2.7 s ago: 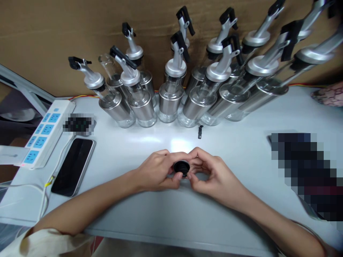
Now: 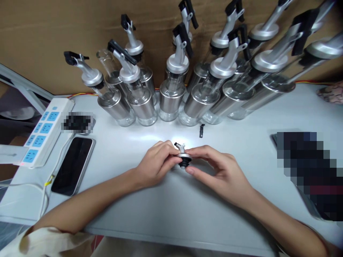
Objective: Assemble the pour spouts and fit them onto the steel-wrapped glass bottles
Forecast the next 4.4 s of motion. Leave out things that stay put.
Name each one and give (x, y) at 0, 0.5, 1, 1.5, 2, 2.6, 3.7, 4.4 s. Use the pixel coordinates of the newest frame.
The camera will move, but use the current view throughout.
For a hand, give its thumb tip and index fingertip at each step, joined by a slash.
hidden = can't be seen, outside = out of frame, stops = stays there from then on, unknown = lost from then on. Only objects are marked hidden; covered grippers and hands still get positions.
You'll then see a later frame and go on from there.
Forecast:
silver pour spout with black stopper: (184, 156) (184, 153) (186, 149) (184, 149) (188, 157) (188, 157) (181, 158) (179, 160)
small black spout lever: (202, 131) (202, 131) (195, 145) (197, 148) (197, 140) (195, 141) (191, 146) (190, 150)
left hand: (182, 160)/(180, 159) (187, 168)/(189, 153) (180, 161)/(192, 153) (177, 157)/(191, 153) (188, 171)/(194, 164) (187, 169)/(198, 159) (180, 167)/(187, 160) (178, 167)/(182, 159)
right hand: (186, 168)/(184, 157) (192, 159)/(201, 160) (201, 153)/(195, 153) (202, 152)/(202, 152) (202, 147)/(205, 151) (200, 150)/(202, 154) (193, 157)/(195, 162) (191, 161)/(192, 153)

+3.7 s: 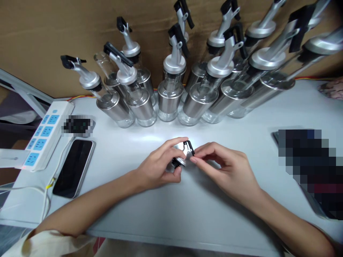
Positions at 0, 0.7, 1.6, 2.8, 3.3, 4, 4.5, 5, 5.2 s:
silver pour spout with black stopper: (181, 158) (179, 160) (178, 166) (192, 161) (196, 166) (195, 166) stops
small black spout lever: (190, 146) (189, 150) (190, 157) (192, 144) (185, 152) (186, 152) (181, 150) (183, 166) (184, 167)
left hand: (180, 167)/(187, 160) (178, 167)/(182, 159) (177, 174)/(171, 168) (191, 178)/(182, 154) (184, 159)/(188, 151) (181, 157)/(185, 152) (179, 153)/(177, 152) (181, 155)/(176, 162) (183, 156)/(177, 164)
right hand: (193, 157)/(195, 162) (191, 161)/(191, 153) (188, 161)/(186, 154) (192, 152)/(186, 162) (193, 150)/(188, 168) (193, 148)/(186, 167) (194, 151)/(184, 166) (196, 148)/(193, 178) (194, 151)/(195, 179)

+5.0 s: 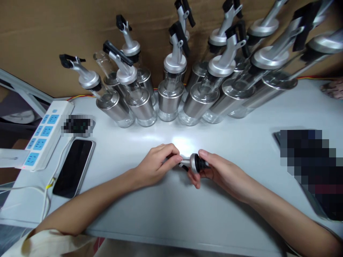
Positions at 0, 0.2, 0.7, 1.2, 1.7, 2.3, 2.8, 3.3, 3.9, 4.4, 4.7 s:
silver pour spout with black stopper: (193, 163) (193, 164) (194, 163) (195, 167) (194, 168) (208, 143) (210, 160) outside outside hidden (188, 94)
small black spout lever: (183, 167) (184, 168) (182, 168) (184, 172) (183, 171) (207, 135) (195, 147) outside hidden hidden (168, 66)
steel-wrapped glass bottle: (111, 81) (111, 81) (111, 81) (111, 81) (111, 81) (111, 81) (111, 81) (106, 76) (94, 56) (187, 139) (179, 151)
left hand: (180, 155)/(176, 163) (183, 157)/(177, 164) (185, 159)/(176, 165) (183, 157)/(177, 166) (181, 157)/(177, 166) (173, 153)/(179, 157) (167, 160)/(167, 170) (167, 179)/(164, 182) (171, 177)/(171, 181) (177, 160)/(172, 142) (180, 188)/(179, 140)
right hand: (196, 149)/(193, 179) (194, 152)/(195, 180) (191, 153)/(189, 173) (196, 161)/(188, 163) (196, 161)/(193, 167) (207, 143)/(212, 141) (186, 161)/(187, 158) (65, 43)/(71, 46) (48, 7)/outside unknown

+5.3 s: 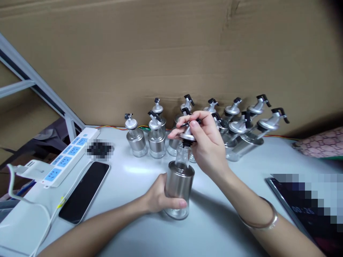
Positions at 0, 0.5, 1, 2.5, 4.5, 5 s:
silver pour spout with black stopper: (188, 136) (179, 140) (174, 138) (131, 153) (133, 120) (134, 121)
small black spout lever: (190, 123) (184, 129) (179, 130) (121, 147) (130, 114) (131, 114)
steel-wrapped glass bottle: (179, 186) (175, 183) (170, 179) (149, 175) (138, 137) (138, 138)
left hand: (191, 207)/(185, 196) (187, 196)/(182, 176) (183, 189)/(176, 164) (179, 159)/(172, 146) (156, 146)/(127, 125) (151, 144)/(127, 124)
right hand: (189, 119)/(192, 122) (186, 130)/(183, 128) (161, 160)/(162, 137) (131, 155)/(102, 134) (251, 120)/(246, 119) (305, 120)/outside

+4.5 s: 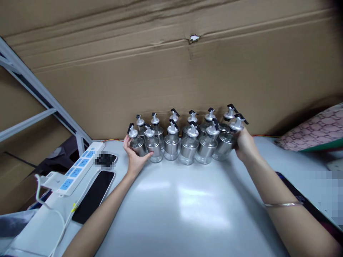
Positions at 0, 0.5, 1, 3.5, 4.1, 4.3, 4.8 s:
left hand: (154, 153)/(129, 137) (149, 151)/(129, 137) (130, 145)/(138, 145) unknown
right hand: (229, 125)/(227, 124) (256, 122)/(274, 108) (183, 163)/(175, 160) unknown

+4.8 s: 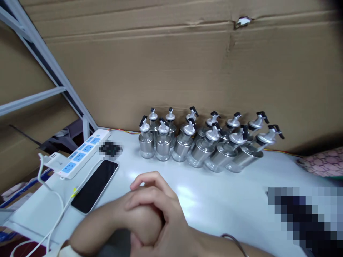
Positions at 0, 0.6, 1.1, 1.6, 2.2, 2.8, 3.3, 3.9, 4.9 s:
silver pour spout with black stopper: (145, 127) (145, 129) (144, 137) (191, 170) (199, 173) (198, 173) (200, 173) (206, 176) (196, 174)
small black spout lever: (143, 120) (143, 123) (142, 128) (190, 163) (201, 165) (202, 166) (204, 167) (211, 170) (205, 165)
steel-wrapped glass bottle: (147, 144) (147, 144) (146, 154) (183, 184) (188, 185) (186, 186) (187, 190) (194, 190) (187, 186)
left hand: (146, 197)/(141, 205) (148, 125)/(145, 123) (144, 132)/(140, 136) (196, 172)/(190, 169) (139, 176)/(127, 173) (141, 174)/(128, 169) (211, 178)/(218, 169) (215, 189)/(217, 170) (211, 204)/(205, 179)
right hand: (135, 236)/(125, 217) (165, 176)/(154, 175) (222, 144)/(217, 145) (200, 159)/(194, 162) (206, 168)/(204, 174) (204, 169)/(205, 177) (205, 166)/(200, 172) (206, 170)/(208, 179) (199, 165)/(197, 176)

